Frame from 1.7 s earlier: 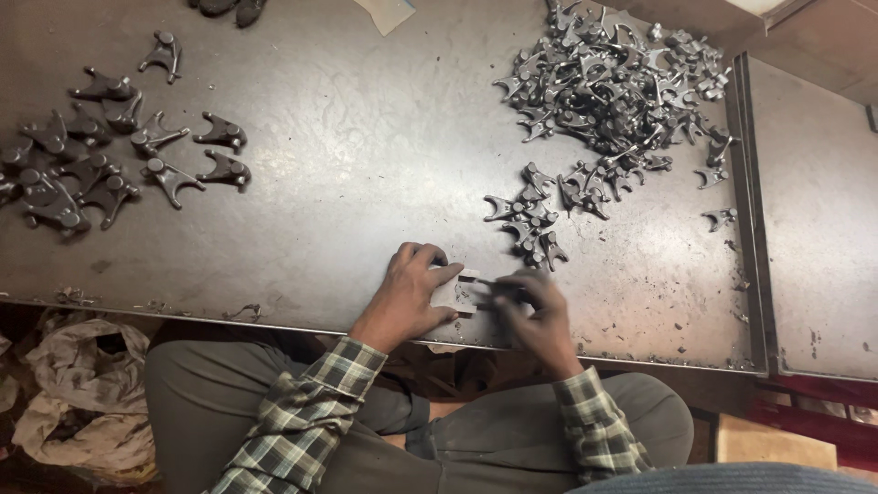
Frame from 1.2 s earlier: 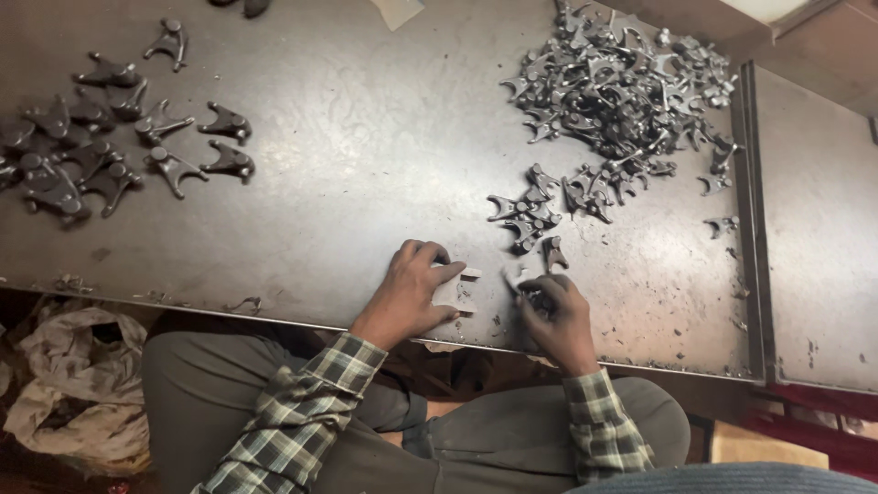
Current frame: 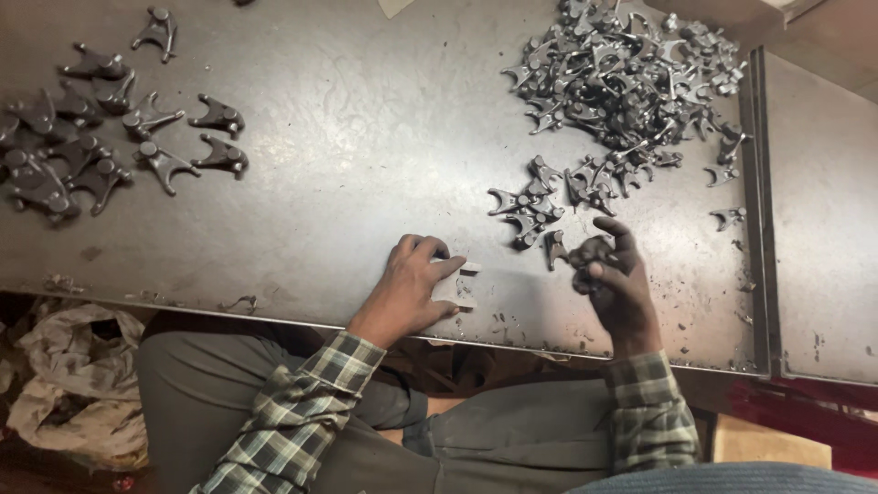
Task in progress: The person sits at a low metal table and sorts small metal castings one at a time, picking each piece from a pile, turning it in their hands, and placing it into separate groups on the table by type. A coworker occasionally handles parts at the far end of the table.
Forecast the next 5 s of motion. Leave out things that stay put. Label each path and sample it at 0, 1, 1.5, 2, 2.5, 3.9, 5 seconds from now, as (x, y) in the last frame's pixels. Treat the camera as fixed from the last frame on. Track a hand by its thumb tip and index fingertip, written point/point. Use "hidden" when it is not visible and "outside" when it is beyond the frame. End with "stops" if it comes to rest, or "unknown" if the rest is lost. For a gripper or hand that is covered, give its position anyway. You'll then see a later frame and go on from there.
small forked metal casting: (554, 248) (491, 285) (582, 278) hidden hidden hidden hidden
small forked metal casting: hidden (527, 230) (527, 230) (527, 236) (534, 255) (512, 255) (618, 253)
right hand: (585, 268)/(592, 233) (506, 300)/(508, 278) (587, 274)/(572, 257) (533, 233)/(538, 211) (565, 278)/(568, 265) (523, 263)/(525, 240) (591, 238)/(602, 232)

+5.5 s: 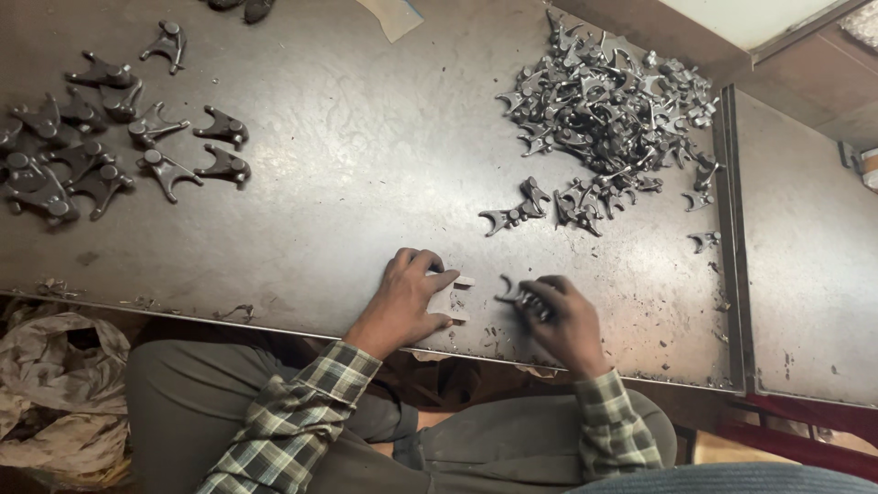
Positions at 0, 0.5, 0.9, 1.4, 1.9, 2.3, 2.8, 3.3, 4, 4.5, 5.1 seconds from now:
small forked metal casting: (521, 295) (481, 304) (463, 303) hidden hidden hidden hidden hidden hidden hidden hidden
small forked metal casting: hidden hidden hidden hidden hidden hidden hidden hidden (484, 301) (534, 283) hidden
small forked metal casting: hidden hidden hidden hidden hidden hidden hidden hidden (537, 247) (537, 247) (537, 266)
handful of forked metal castings: hidden hidden hidden hidden hidden (534, 111) (524, 100) (510, 176) (519, 199) stops
left hand: (446, 323)/(456, 274) (445, 325)/(454, 275) (427, 326)/(439, 276) (424, 317)/(434, 268) (430, 329)/(441, 276) (437, 334)/(447, 283) (452, 333)/(459, 288) (451, 327)/(459, 282) (448, 325)/(457, 278) stops
right hand: (521, 305)/(524, 284) (506, 323)/(494, 292) (490, 344)/(476, 292) (718, 296)/(774, 263) (546, 173)/(563, 150) (509, 133)/(543, 111) (493, 94)/(517, 88) (482, 182)/(491, 158) (494, 313)/(498, 291) (530, 279)/(527, 263) (540, 261)/(543, 255)

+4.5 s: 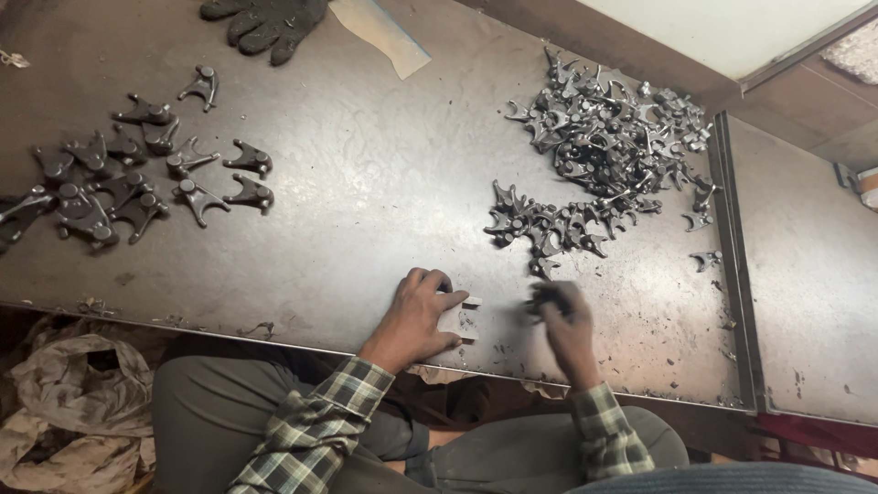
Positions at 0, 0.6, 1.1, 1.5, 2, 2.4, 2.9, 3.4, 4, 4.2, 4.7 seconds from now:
small forked metal casting: (542, 266) (543, 285) (541, 312) (513, 311) (486, 317) (492, 316) hidden hidden hidden hidden hidden
small forked metal casting: hidden hidden hidden hidden hidden (543, 245) (549, 251) (518, 300) (487, 317) (478, 316) (626, 313)
left hand: (455, 342)/(465, 296) (454, 342)/(462, 295) (453, 343)/(462, 295) (453, 341)/(462, 294) (456, 341)/(463, 293) (455, 341)/(462, 295) (455, 342)/(462, 295) (455, 343)/(462, 295) (460, 342)/(465, 295) (458, 341)/(465, 294) (435, 341)/(445, 292)
right hand: (536, 298)/(534, 282) (546, 281)/(549, 275) (541, 311)/(534, 295) (518, 326)/(523, 304) (498, 331)/(503, 311) (504, 327)/(505, 305) (545, 262)/(553, 256) (535, 310)/(544, 296) (497, 331)/(503, 310) (488, 335)/(490, 307) (611, 310)/(612, 301)

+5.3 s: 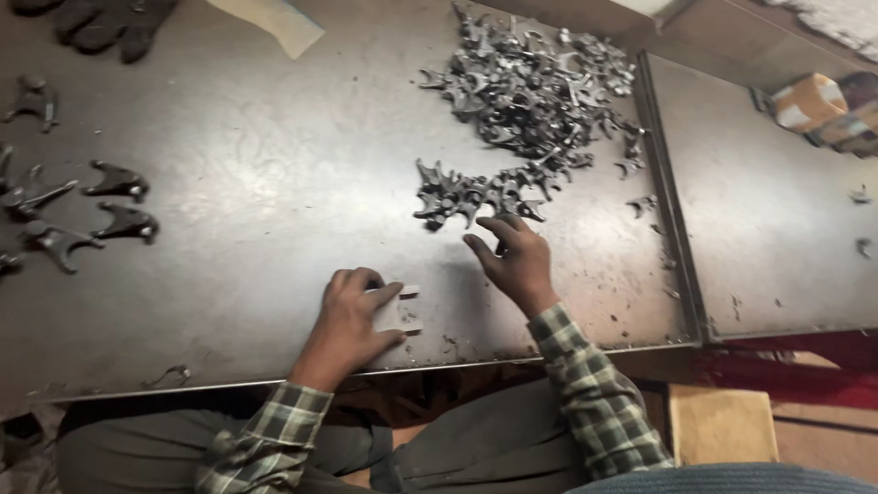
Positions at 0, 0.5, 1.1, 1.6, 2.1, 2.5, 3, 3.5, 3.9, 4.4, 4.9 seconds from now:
small forked metal casting: hidden (461, 277) (439, 305) hidden hidden hidden hidden hidden hidden hidden hidden
small forked metal casting: hidden (432, 205) (432, 205) (432, 205) (460, 287) (435, 304) (514, 250) hidden hidden hidden hidden
small forked metal casting: hidden hidden hidden hidden hidden hidden hidden (511, 241) (456, 302) (433, 304) (542, 208)
left hand: (399, 340)/(399, 286) (411, 337)/(408, 286) (412, 335)/(411, 284) (412, 332)/(413, 283) (418, 332)/(416, 284) (415, 333)/(413, 284) stops
right hand: (469, 238)/(480, 220) (469, 285)/(469, 269) (450, 316)/(450, 293) (452, 224)/(460, 203) (469, 298)/(470, 276) (451, 314)/(449, 292) (519, 258)/(511, 227) (505, 243)/(510, 237) (462, 314)/(459, 299) (448, 318)/(441, 294) (519, 203)/(524, 192)

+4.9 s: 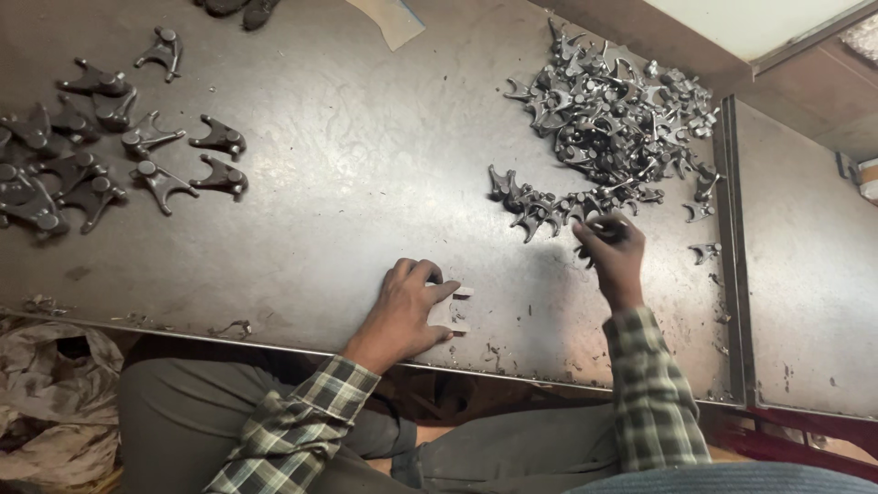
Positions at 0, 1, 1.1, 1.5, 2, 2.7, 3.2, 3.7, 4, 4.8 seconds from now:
small forked metal casting: hidden (474, 309) (486, 307) (594, 256) hidden hidden hidden hidden hidden hidden
small forked metal casting: hidden (552, 232) (552, 232) (552, 232) (558, 245) (478, 312) (495, 325) hidden hidden hidden
left hand: (448, 337)/(456, 286) (448, 336)/(457, 285) (449, 335)/(457, 285) (450, 336)/(458, 285) (450, 334)/(458, 285) (452, 333)/(460, 285) (427, 336)/(436, 284) (421, 333)/(429, 279) (422, 334)/(432, 280) (440, 334)/(448, 284)
right hand: (575, 226)/(582, 216) (483, 325)/(485, 300) (499, 318)/(500, 296) (569, 249)/(584, 241) (568, 256)/(567, 235) (498, 326)/(497, 303) (501, 345)/(504, 316) (624, 285)/(664, 254) (471, 210)/(494, 175) (502, 296)/(519, 273)

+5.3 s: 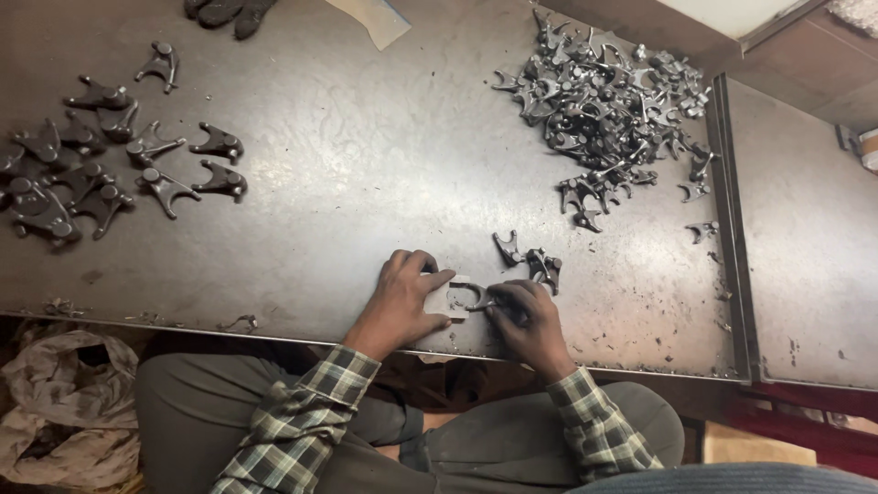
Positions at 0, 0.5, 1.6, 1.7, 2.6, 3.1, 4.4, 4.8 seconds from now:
small forked metal casting: (509, 250) (509, 250) (472, 295) (474, 298) hidden hidden hidden hidden
small forked metal casting: (550, 274) (550, 274) (550, 274) (550, 274) (525, 301) (480, 300) hidden hidden
small forked metal casting: (535, 262) (535, 262) (535, 262) (535, 262) (535, 262) (535, 262) (510, 299) (504, 295)
right hand: (490, 309)/(493, 288) (484, 312)/(486, 294) (486, 312)/(480, 287) (491, 315)/(487, 288) (537, 317)/(537, 292) (499, 314)/(493, 289) (512, 305)/(520, 293) (514, 302)/(507, 280)

